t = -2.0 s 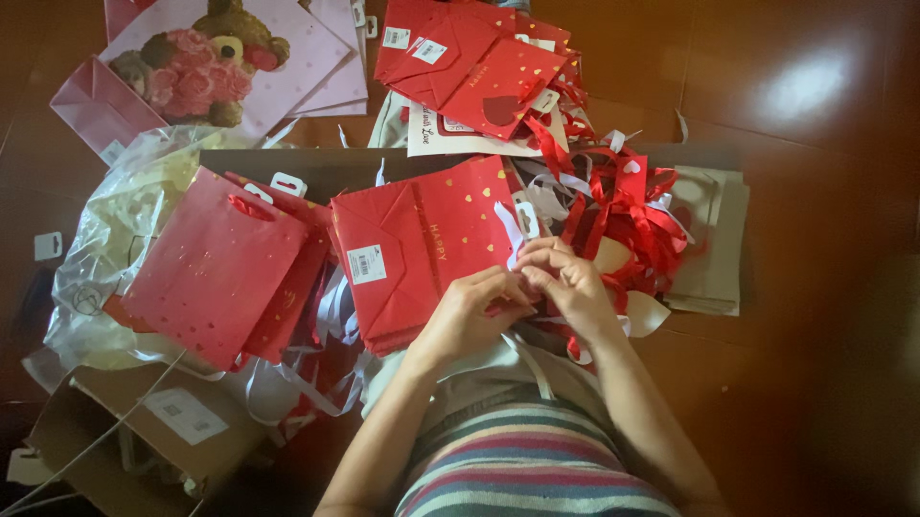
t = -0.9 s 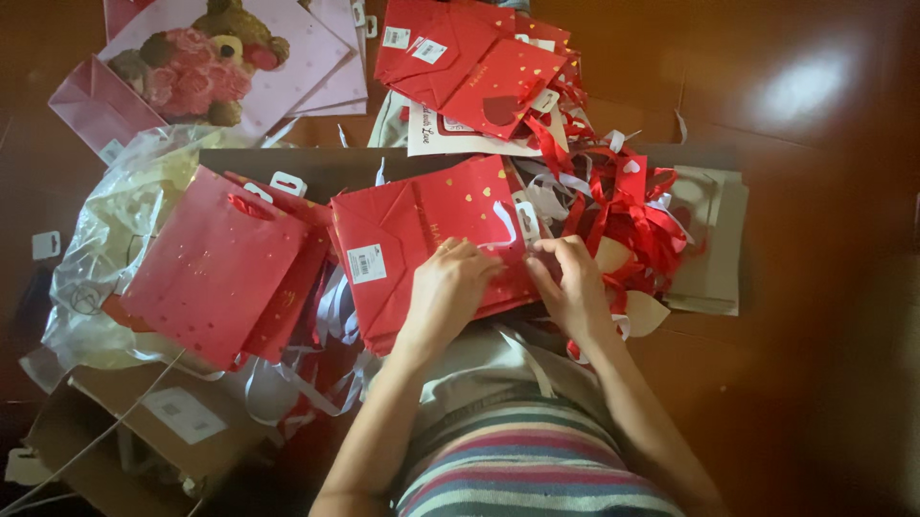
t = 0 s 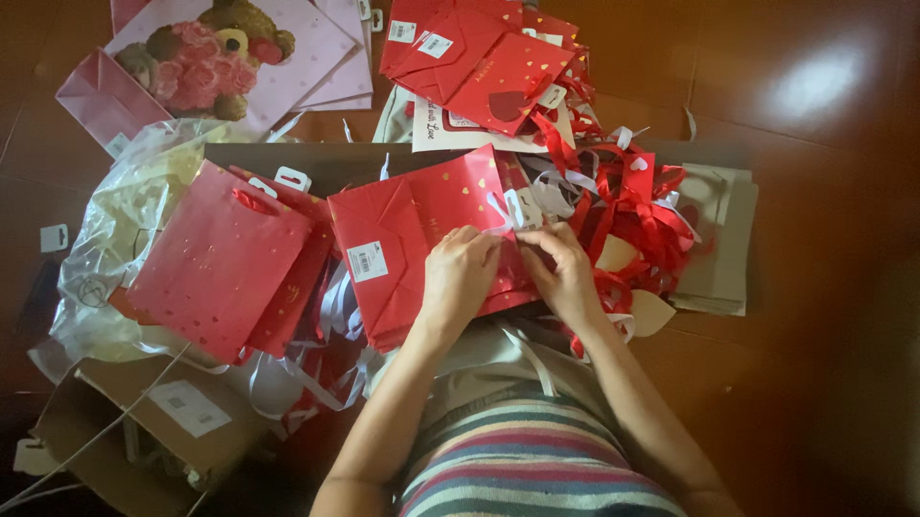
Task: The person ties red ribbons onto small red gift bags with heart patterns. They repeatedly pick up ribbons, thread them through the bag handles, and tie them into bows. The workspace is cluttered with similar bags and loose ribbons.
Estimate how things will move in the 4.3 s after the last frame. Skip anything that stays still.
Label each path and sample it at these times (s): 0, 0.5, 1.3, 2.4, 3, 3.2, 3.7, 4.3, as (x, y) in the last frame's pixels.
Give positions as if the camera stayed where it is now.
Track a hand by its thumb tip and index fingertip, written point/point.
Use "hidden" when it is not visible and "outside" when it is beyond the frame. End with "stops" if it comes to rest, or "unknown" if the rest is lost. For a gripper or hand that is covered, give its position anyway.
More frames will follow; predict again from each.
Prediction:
red gift bag with gold hearts and white handle: (424, 240) (421, 240) (426, 240) (434, 244) (434, 246) (435, 246) (436, 245) (487, 81)
white ribbon: (500, 217) (498, 213) (496, 220) (502, 229) (527, 233) (527, 231) (505, 224) (562, 77)
left hand: (496, 247)/(495, 244) (508, 246)/(496, 244) (475, 224)/(478, 210) (512, 249)/(490, 250) (502, 248)/(486, 211) (501, 250)/(488, 215) (502, 244)/(491, 231) (512, 233)/(502, 221)
right hand: (525, 253)/(520, 234) (519, 245)/(516, 231) (525, 248)/(521, 231) (560, 240)/(559, 245) (608, 224)/(597, 218) (604, 225)/(589, 216) (527, 246)/(533, 246) (575, 109)/(569, 115)

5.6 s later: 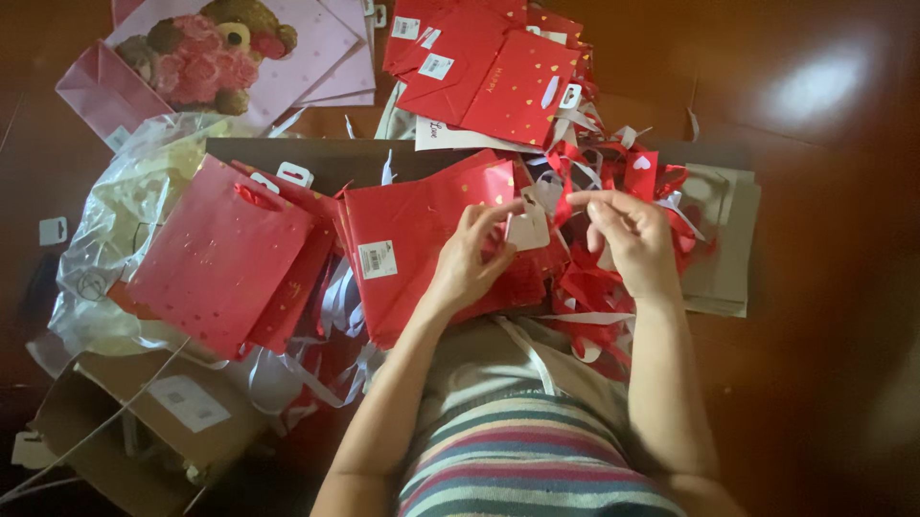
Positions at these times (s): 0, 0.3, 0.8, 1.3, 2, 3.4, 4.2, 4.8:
red satin ribbon: (563, 194) (560, 197) (594, 173) (583, 210) (551, 215) (531, 221) (523, 219) (523, 217)
left hand: (512, 250)/(514, 199) (509, 248)/(512, 201) (508, 251)/(513, 202) (494, 247)/(498, 200) (493, 244)/(487, 195) (495, 234)/(487, 195) (490, 244)/(488, 194) (491, 244)/(489, 195)
right hand: (593, 207)/(573, 205) (567, 211)/(567, 196) (622, 196)/(627, 193) (588, 208)/(575, 200) (529, 209)/(530, 205) (517, 217)/(522, 213) (515, 222)/(521, 212) (518, 214)/(521, 209)

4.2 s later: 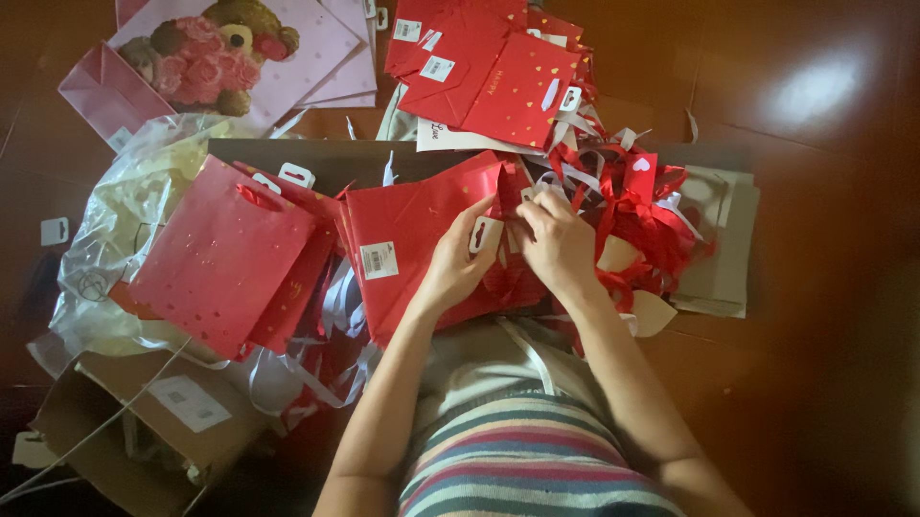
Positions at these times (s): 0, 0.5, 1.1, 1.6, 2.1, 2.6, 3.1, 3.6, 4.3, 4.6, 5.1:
red gift bag with gold hearts and lettering: (433, 247) (433, 247) (436, 246) (439, 247) (441, 249) (440, 248) (440, 247) (447, 252) (459, 274) stops
red satin ribbon: (523, 220) (523, 218) (510, 218) (504, 214) (477, 207) (506, 244) (505, 246) (499, 218) (515, 224) (507, 227) (531, 219)
left hand: (490, 245)/(488, 195) (491, 245)/(490, 196) (517, 256)/(495, 200) (493, 217)/(494, 209) (407, 209)/(407, 209) (505, 309)/(518, 298) (507, 299)/(517, 289) (483, 206)/(484, 206) (485, 222)/(479, 221) (483, 221)/(479, 214) (518, 259)/(537, 245)
right hand: (515, 223)/(521, 213) (518, 215)/(521, 210) (522, 209)/(520, 208) (520, 214)/(516, 208) (526, 214)/(528, 205) (525, 215)/(528, 204) (527, 214)/(539, 192) (521, 215)/(518, 213) (533, 226)/(539, 204) (520, 233)/(521, 221) (540, 230)/(537, 213)

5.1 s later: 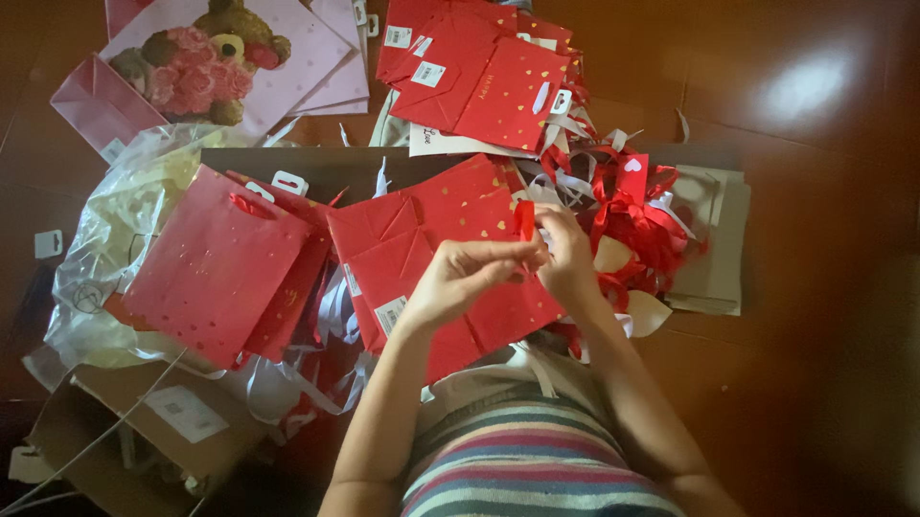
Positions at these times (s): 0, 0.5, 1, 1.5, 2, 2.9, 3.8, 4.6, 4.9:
red gift bag with gold hearts and lettering: (453, 283) (456, 279) (459, 280) (455, 279) (451, 280) (448, 282) (448, 282) (446, 279) (464, 169)
red satin ribbon: (525, 221) (512, 235) (500, 234) (494, 231) (492, 233) (497, 241) (512, 228) (510, 230) (523, 232)
left hand: (512, 262)/(531, 247) (529, 296)/(534, 285) (511, 287)/(520, 275) (517, 289)/(517, 281) (517, 285)/(519, 280) (474, 239)/(452, 208) (477, 246)/(470, 214) (487, 251)/(491, 227) (477, 272)/(481, 268)
right hand: (534, 232)/(531, 215) (572, 274)/(565, 264) (552, 280)/(556, 268) (555, 276)/(548, 269) (548, 283)/(538, 269) (560, 260)/(558, 252) (579, 246)/(573, 226) (525, 261)/(523, 254) (555, 252)/(548, 256)

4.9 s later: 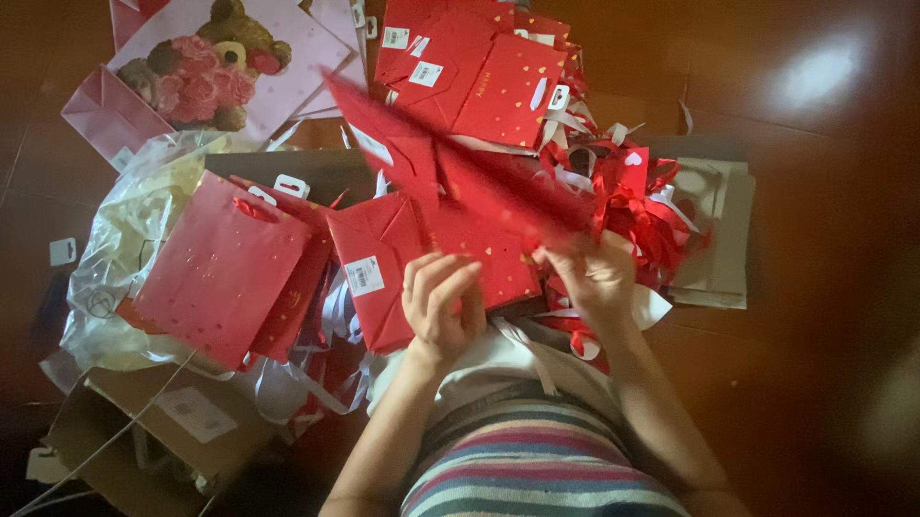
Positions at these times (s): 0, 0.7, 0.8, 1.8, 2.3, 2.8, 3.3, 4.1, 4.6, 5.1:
red gift bag with gold hearts and lettering: (457, 169) (445, 215) (440, 214) stops
red satin ribbon: (519, 230) (548, 234) hidden hidden hidden hidden hidden hidden hidden hidden
red satin ribbon with heart tag: hidden hidden hidden (555, 256) (541, 265) (535, 247) (552, 247) (510, 137) (500, 177) (505, 173)
left hand: (472, 271)/(473, 267) (511, 278)/(504, 230) (510, 266)/(498, 227) (517, 259)/(503, 240) (522, 278)/(520, 275) (455, 262)/(449, 260) (450, 297)/(438, 294) (486, 202)/(485, 167) (495, 233)/(496, 206) (491, 246)/(489, 216)
right hand: (551, 249)/(544, 254) (546, 265)/(545, 256) (570, 247)/(550, 225) (572, 255)/(574, 248) (555, 257)/(553, 254) (622, 230)/(619, 225) (679, 221)/(677, 205) (533, 183)/(527, 164) (541, 228)/(535, 208) (531, 253)/(534, 214)

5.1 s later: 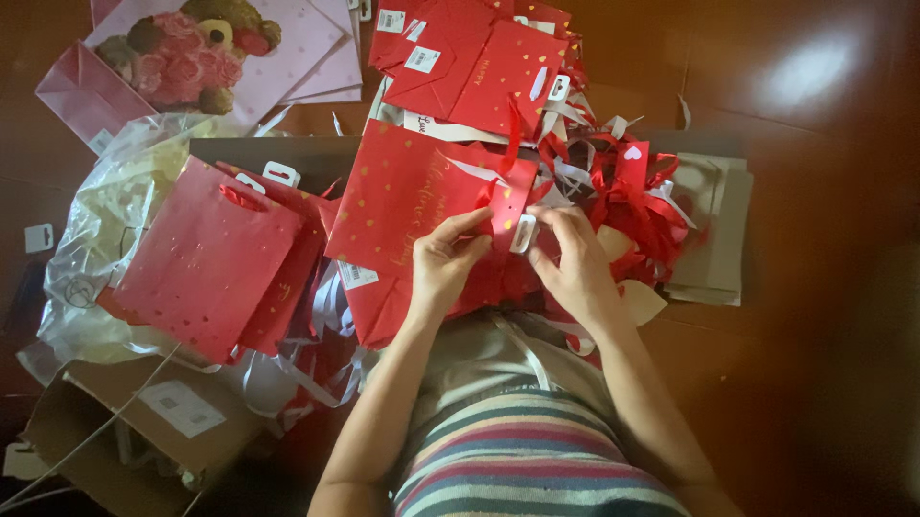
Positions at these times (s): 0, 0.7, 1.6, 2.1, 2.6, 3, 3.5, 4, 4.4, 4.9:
red satin ribbon with heart tag: (503, 167) (497, 172) (499, 172) (480, 176) (480, 175) (497, 190) (498, 182) (507, 196) (489, 186) (487, 211)
left hand: (488, 241)/(487, 211) (479, 247)/(482, 235) (482, 249)/(487, 239) (486, 247)/(488, 228) (483, 239)/(477, 226) (460, 230)/(453, 227) (489, 212)/(473, 171) (509, 189)/(502, 156) (492, 144)/(492, 121) (505, 211)/(500, 207)
right hand: (529, 249)/(534, 209) (523, 240)/(524, 243) (527, 237)/(526, 242) (513, 258)/(507, 233) (530, 255)/(522, 247) (550, 270)/(545, 274) (525, 248)/(532, 219) (491, 279)/(488, 258) (493, 281)/(486, 258) (544, 244)/(558, 208)

